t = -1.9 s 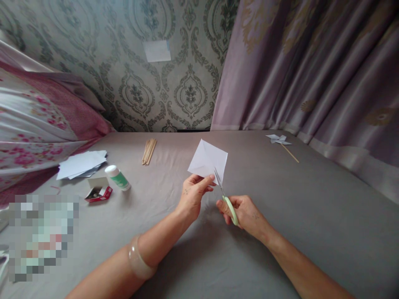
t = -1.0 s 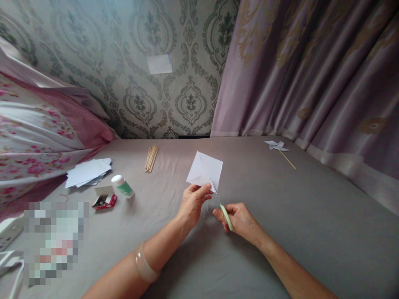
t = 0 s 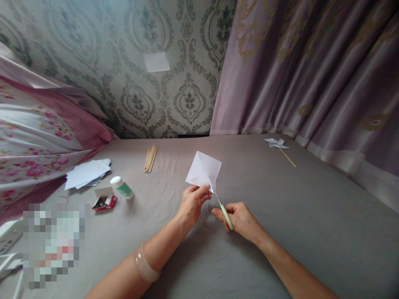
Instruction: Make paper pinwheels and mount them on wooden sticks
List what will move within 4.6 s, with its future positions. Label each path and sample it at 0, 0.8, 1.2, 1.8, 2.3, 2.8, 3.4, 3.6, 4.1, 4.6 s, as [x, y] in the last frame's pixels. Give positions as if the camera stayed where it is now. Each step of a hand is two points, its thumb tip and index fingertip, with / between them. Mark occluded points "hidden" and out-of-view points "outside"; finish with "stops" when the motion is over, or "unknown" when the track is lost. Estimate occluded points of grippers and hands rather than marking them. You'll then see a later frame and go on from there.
white paper square with diagonal cuts: [204, 170] [203, 175] [218, 189] [223, 178] [218, 179] [204, 166] stops
scissors with light green handles: [222, 206] [242, 189] [245, 188] [245, 189] [238, 192] [226, 204] [221, 210] stops
left hand: [212, 186]/[208, 188] [201, 185]/[199, 183] [208, 198]/[210, 194] [213, 189]/[212, 190] [219, 195]/[216, 192] [206, 182]/[204, 181] [208, 182]/[206, 182] [209, 182]/[206, 182] stops
right hand: [210, 211]/[225, 225] [231, 190]/[231, 201] [233, 192]/[237, 198] [232, 191]/[236, 197] [224, 194]/[227, 199] [219, 204]/[219, 220] [213, 214]/[220, 228] stops

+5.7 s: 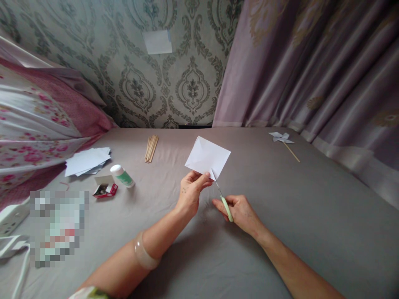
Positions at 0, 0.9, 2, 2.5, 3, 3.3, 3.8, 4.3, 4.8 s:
white paper square with diagonal cuts: [208, 157] [212, 160] [205, 167] [206, 186] stops
scissors with light green handles: [223, 199] [224, 197] [227, 208] [269, 196] [259, 207] [215, 237] [211, 222] [269, 191] [266, 190]
left hand: [212, 174]/[208, 175] [216, 177]/[212, 179] [210, 182]/[206, 182] [180, 213]/[178, 210] [187, 223]/[185, 223] [226, 242]/[226, 237] [216, 216]/[212, 225] [129, 187]/[109, 185] [133, 182]/[120, 178]
right hand: [212, 201]/[226, 216] [213, 200]/[226, 213] [215, 214]/[230, 223] [259, 202]/[276, 209] [250, 209]/[263, 216] [214, 234]/[217, 233] [213, 225]/[210, 223] [269, 196]/[274, 200] [264, 196]/[267, 200]

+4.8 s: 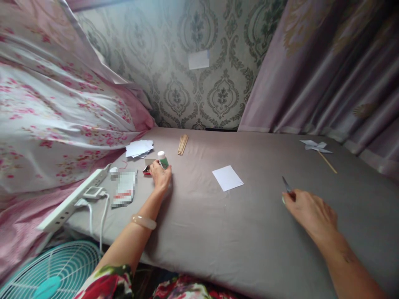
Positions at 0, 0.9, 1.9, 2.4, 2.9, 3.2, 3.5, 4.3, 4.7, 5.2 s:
green and white glue stick: [164, 162] [220, 152] [234, 164] [231, 165] [230, 167] [230, 167] [230, 166] [232, 166] [237, 167] [229, 151]
left hand: [169, 166]/[161, 161] [228, 158]/[223, 159] [224, 188]/[227, 190] [225, 187]/[226, 191] [225, 188]/[225, 191] [224, 188]/[225, 190] [225, 188]/[225, 190] [224, 188]/[225, 190] [224, 188]/[226, 190] [224, 170]/[220, 165]
right hand: [286, 195]/[290, 201] [220, 168]/[220, 162] [233, 159]/[235, 155] [229, 163]/[229, 158] [233, 166]/[225, 157] [232, 165]/[225, 157] [231, 164]/[228, 157] [231, 165]/[233, 162] [242, 164]/[239, 159] [239, 155]/[239, 156]

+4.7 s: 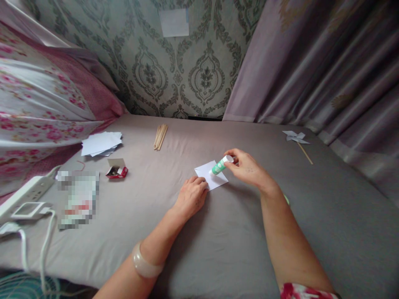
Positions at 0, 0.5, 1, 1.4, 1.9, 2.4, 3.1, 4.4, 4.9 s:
green and white glue stick: [221, 166] [211, 148] [181, 160] [176, 162] [179, 164] stops
left hand: [207, 190]/[208, 191] [206, 172]/[202, 165] [192, 166]/[189, 168] [183, 167]/[181, 169] [184, 170]/[182, 171] [184, 170]/[182, 168] [201, 186]/[200, 191] [209, 188]/[210, 190] [209, 189]/[210, 191]
right hand: [226, 163]/[223, 157] [223, 153]/[223, 154] [211, 181]/[210, 179] [209, 192]/[209, 191] [211, 188]/[209, 191] [213, 184]/[211, 187] [213, 188]/[212, 191] [215, 183]/[213, 182] [214, 183]/[210, 186]

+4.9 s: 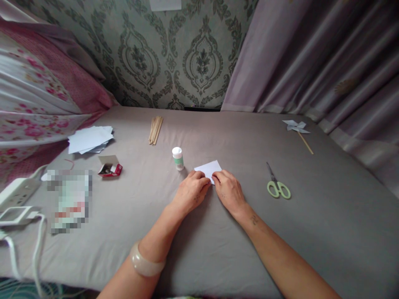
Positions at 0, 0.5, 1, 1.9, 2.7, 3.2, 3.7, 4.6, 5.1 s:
white paper square with diagonal cuts: [209, 170] [208, 170] [208, 170] [207, 177] [210, 181] stops
green and white glue stick: [178, 159] [178, 159] [178, 159] [178, 159] [178, 156] [204, 165] [233, 159] [212, 169] [213, 166]
left hand: [209, 184]/[210, 186] [209, 184]/[211, 186] [209, 185]/[211, 186] [182, 172]/[178, 181] [182, 165]/[179, 161] [215, 173]/[210, 171] [213, 194]/[213, 187] [212, 195]/[211, 191] [212, 195]/[211, 191]
right hand: [215, 177]/[211, 180] [215, 177]/[211, 180] [215, 178]/[211, 181] [216, 177]/[212, 181] [229, 175]/[219, 171] [212, 179]/[212, 167] [238, 154]/[240, 149] [210, 168]/[203, 158] [209, 167]/[209, 160]

